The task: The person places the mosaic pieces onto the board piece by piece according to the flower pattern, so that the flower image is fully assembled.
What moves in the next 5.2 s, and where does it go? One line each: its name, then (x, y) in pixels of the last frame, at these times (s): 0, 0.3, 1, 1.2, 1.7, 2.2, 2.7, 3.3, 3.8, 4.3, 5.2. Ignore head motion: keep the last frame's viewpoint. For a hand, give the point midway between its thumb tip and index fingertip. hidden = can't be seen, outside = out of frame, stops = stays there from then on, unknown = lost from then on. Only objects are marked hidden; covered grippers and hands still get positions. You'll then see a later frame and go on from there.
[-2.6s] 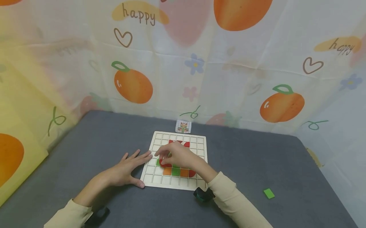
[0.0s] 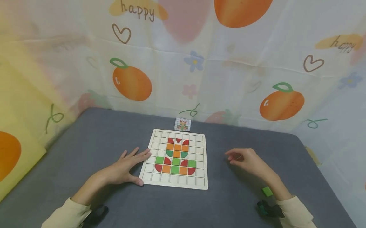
green square mosaic piece: (267, 191) (267, 191) (267, 191) (267, 191) (267, 183) (253, 177) (235, 172) (216, 169) (201, 170) (185, 175) (174, 179)
right hand: (224, 159) (239, 168) (258, 185) (259, 186) (257, 178) (246, 172) (229, 168) (210, 166) (195, 166) (179, 172) (168, 176)

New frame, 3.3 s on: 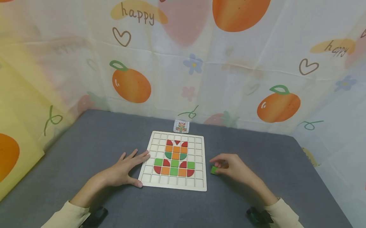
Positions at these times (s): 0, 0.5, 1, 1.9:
green square mosaic piece: (214, 170) (200, 171) (184, 176) (173, 180)
right hand: (209, 168) (194, 167) (178, 173) (167, 177)

